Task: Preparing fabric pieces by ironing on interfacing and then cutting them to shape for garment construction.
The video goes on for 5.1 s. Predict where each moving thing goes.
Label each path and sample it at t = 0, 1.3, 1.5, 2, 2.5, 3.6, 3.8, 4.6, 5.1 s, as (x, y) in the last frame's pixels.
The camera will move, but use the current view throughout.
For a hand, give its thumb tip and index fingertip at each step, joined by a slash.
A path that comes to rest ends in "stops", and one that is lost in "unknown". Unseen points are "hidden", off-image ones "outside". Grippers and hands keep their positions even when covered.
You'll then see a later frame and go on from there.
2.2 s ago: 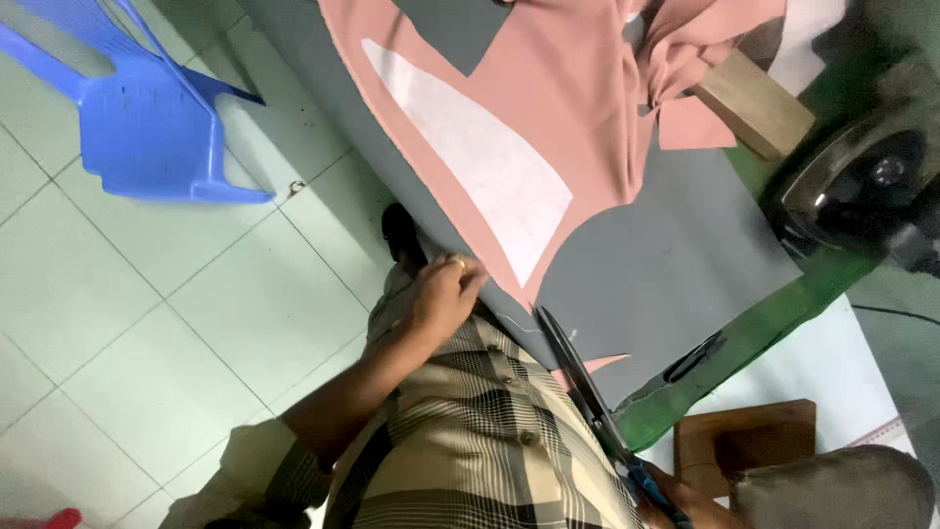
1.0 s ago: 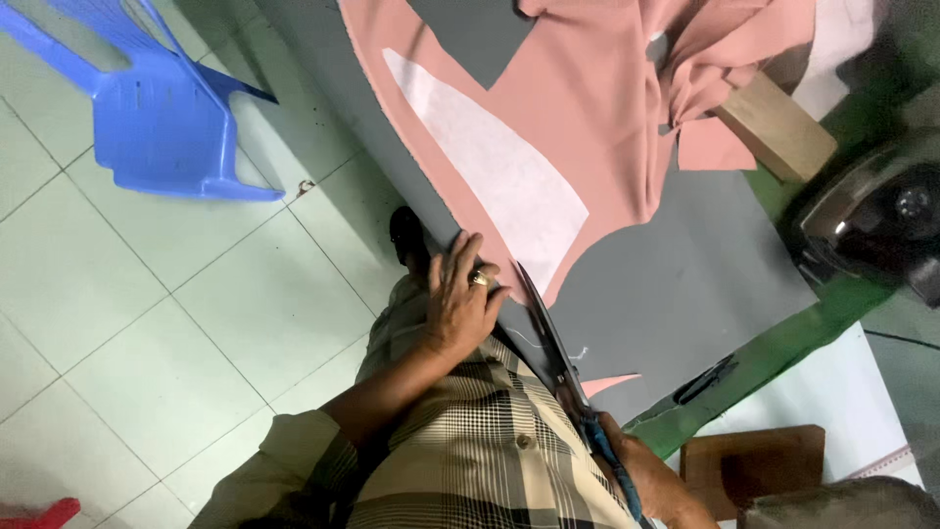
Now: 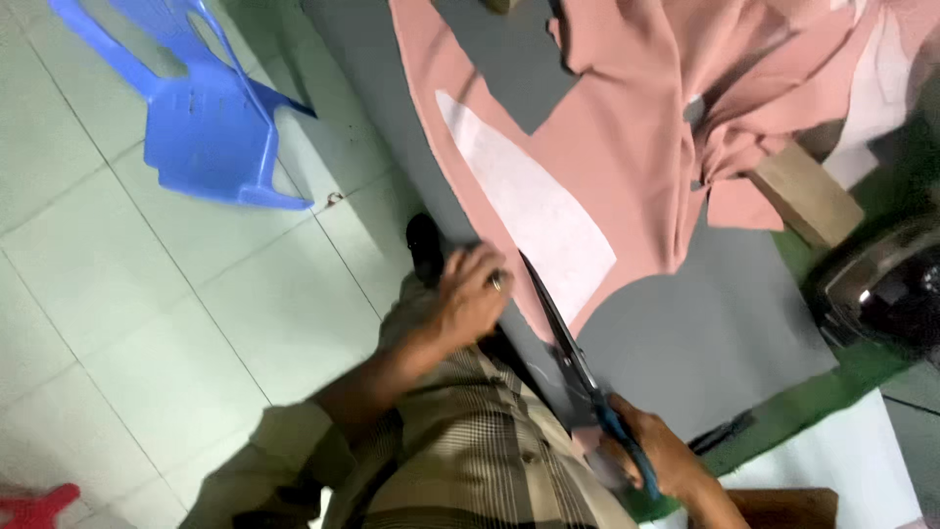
large dark-handled tailor's scissors: (579, 367) (566, 335) (571, 329) (552, 293) (538, 260) (491, 196) (536, 267) (502, 462) (517, 417)
left hand: (512, 281)/(506, 271) (491, 222)/(457, 153) (500, 239)/(452, 165) (499, 241)/(452, 167) (418, 80)/(436, 60) (417, 125)/(408, 89) (471, 210)/(474, 199) (556, 168)/(555, 176) (565, 330)/(575, 333)
right hand: (603, 438)/(599, 430) (605, 412)/(580, 387) (593, 402)/(590, 389) (576, 360)/(578, 324) (567, 330)/(552, 311) (517, 290)/(519, 265) (558, 356)/(551, 339) (467, 524)/(476, 486) (470, 466)/(485, 444)

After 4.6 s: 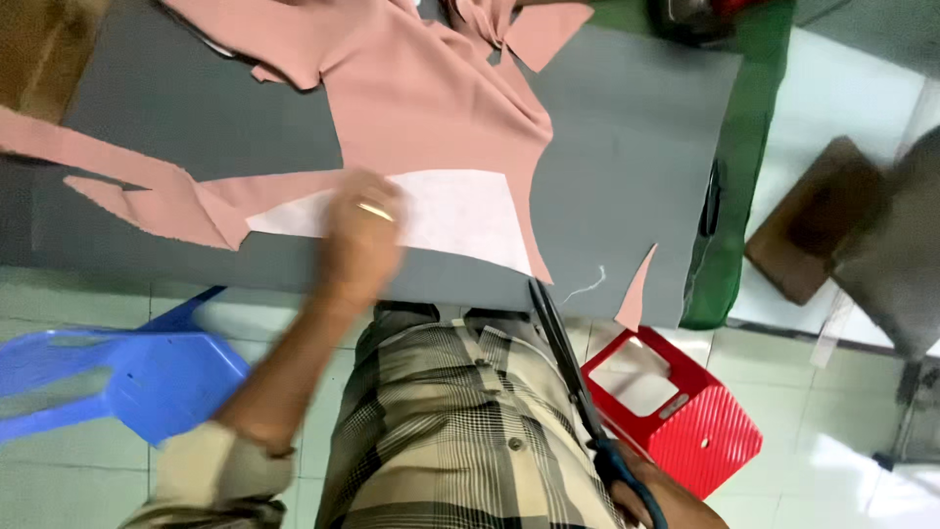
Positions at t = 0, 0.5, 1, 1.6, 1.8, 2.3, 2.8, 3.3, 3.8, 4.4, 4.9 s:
large dark-handled tailor's scissors: (583, 404) (560, 363) (569, 365) (551, 322) (544, 306) (559, 296) (599, 197) (592, 182) (551, 166) (489, 162) (458, 160)
left hand: (372, 194)/(378, 199) (521, 276)/(529, 272) (521, 278)/(530, 275) (517, 279)/(524, 277) (519, 281)/(525, 277) (518, 272)/(515, 263) (499, 240)/(413, 194) (498, 238)/(405, 195) (496, 239)/(404, 196) (492, 238)/(399, 196) (467, 240)/(388, 202)
right hand: (601, 476)/(583, 438) (563, 435)/(561, 402) (576, 437)/(570, 421) (555, 398)/(554, 387) (554, 383)/(551, 372) (581, 369)/(570, 346) (665, 234)/(659, 225) (670, 210)/(646, 192) (636, 186)/(608, 174) (574, 168)/(528, 144) (539, 166)/(508, 149)

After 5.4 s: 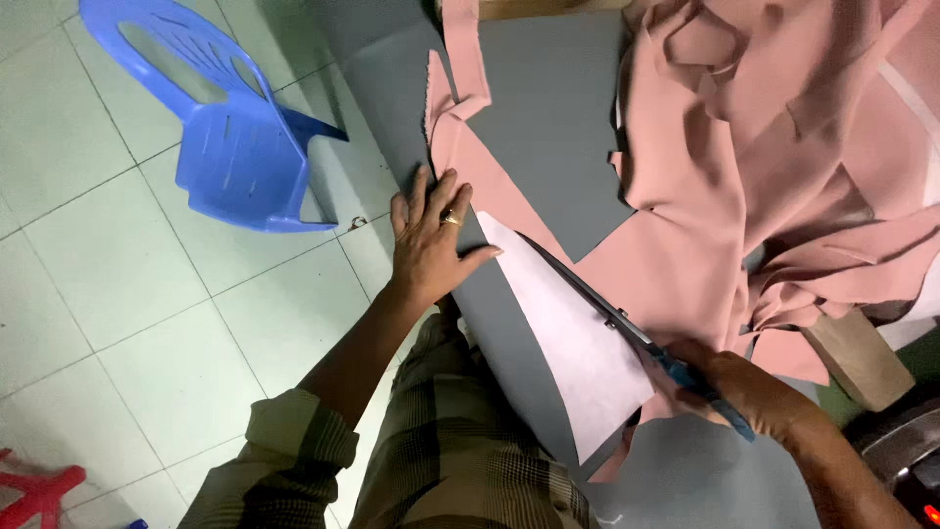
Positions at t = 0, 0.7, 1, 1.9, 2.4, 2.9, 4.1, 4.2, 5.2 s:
large dark-handled tailor's scissors: (620, 320) (594, 292) (573, 276) (403, 304) (443, 415) outside (760, 524) stops
curved triangular piece with white interfacing: (570, 335) (570, 335) (570, 335) (570, 335) (570, 335) (574, 344) (846, 269) outside outside
left hand: (500, 252)/(467, 189) (499, 254)/(458, 179) (498, 250)/(454, 170) (450, 196)/(475, 178) (494, 191)/(515, 184) (598, 349)/(628, 329) (803, 45)/(783, 42) outside (596, 303)/(596, 299)
right hand: (677, 402)/(659, 364) (661, 366)/(645, 336) (645, 339)/(636, 301) (363, 383)/(372, 371) (415, 469)/(439, 446) outside outside outside (929, 208)/outside

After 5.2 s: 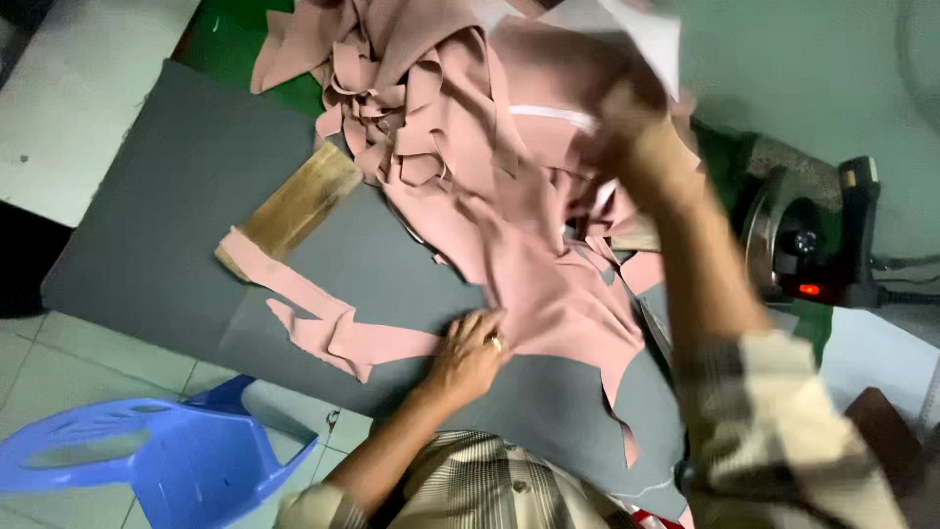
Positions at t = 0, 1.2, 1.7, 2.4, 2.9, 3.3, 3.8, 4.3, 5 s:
large pink fabric piece: (507, 257) (522, 263) (523, 288) (439, 345) (381, 354) (516, 350) (527, 350) stops
left hand: (503, 354)/(502, 350) (322, 227)/(314, 209) (479, 232)/(469, 232) (283, 396)/(293, 371) (181, 447)/(173, 429) (289, 426)/(282, 402) (343, 322)/(339, 318) (426, 389)/(432, 383) (380, 288)/(373, 294)
right hand: (597, 159)/(606, 131) (623, 433)/(618, 415) outside/(744, 507) (639, 421)/(666, 398) (470, 330)/(487, 332) (692, 413)/(684, 407) (658, 429)/(667, 462) (565, 420)/(572, 417) (514, 460)/(527, 424)

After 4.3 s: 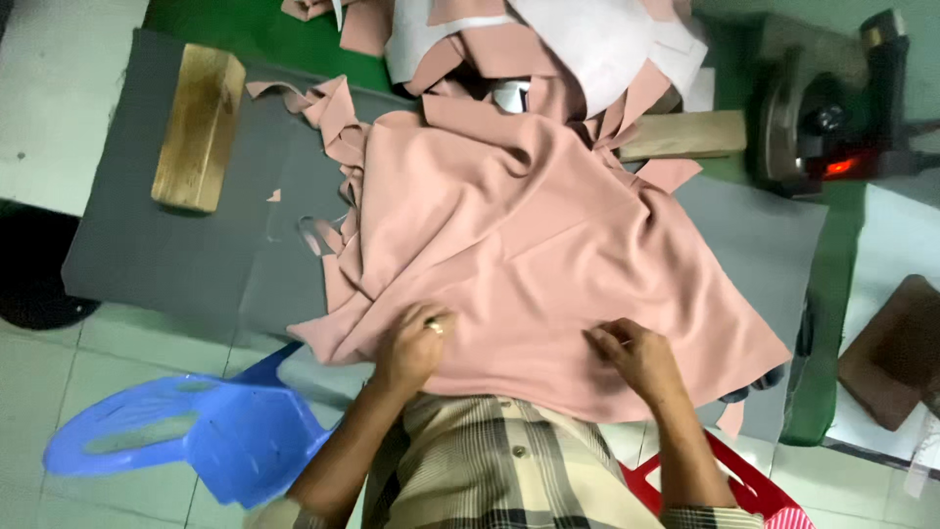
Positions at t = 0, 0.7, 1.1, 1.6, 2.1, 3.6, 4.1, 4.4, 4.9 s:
large pink fabric piece: (536, 264) (540, 266) (399, 294) (282, 226) (440, 206) (363, 150) (515, 207) (526, 241) (542, 243)
left hand: (447, 319)/(452, 313) (387, 226)/(382, 233) (157, 346)/(144, 328) (560, 392)/(546, 383) (414, 336)/(406, 319) (108, 40)/(119, 43) (241, 243)/(241, 217) (279, 273)/(252, 236) (386, 256)/(374, 244)
right hand: (590, 334)/(597, 332) (544, 382)/(553, 346) (475, 308)/(455, 270) (507, 142)/(493, 119) (600, 306)/(590, 302) (554, 172)/(542, 168) (718, 314)/(708, 306) (652, 385)/(670, 349) (620, 339)/(625, 337)

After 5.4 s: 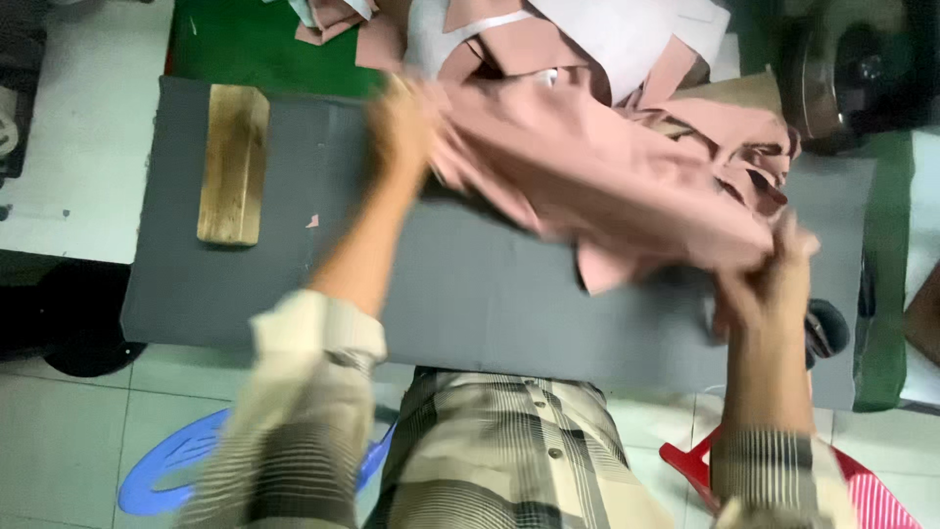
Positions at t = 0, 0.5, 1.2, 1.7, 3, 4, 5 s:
large pink fabric piece: (602, 184) (532, 164) (511, 208) (510, 196) (519, 217) (506, 229) (504, 227)
left hand: (416, 100)/(412, 102) (268, 199)/(254, 188) (301, 279)/(279, 281) (596, 315)/(564, 290) (348, 302)/(328, 311) (431, 224)/(413, 181) (338, 300)/(329, 268)
right hand: (788, 211)/(765, 208) (824, 202)/(825, 206) (667, 322)/(680, 334) (690, 231)/(687, 260) (614, 304)/(637, 270) (612, 220)/(656, 193) (589, 306)/(610, 292)

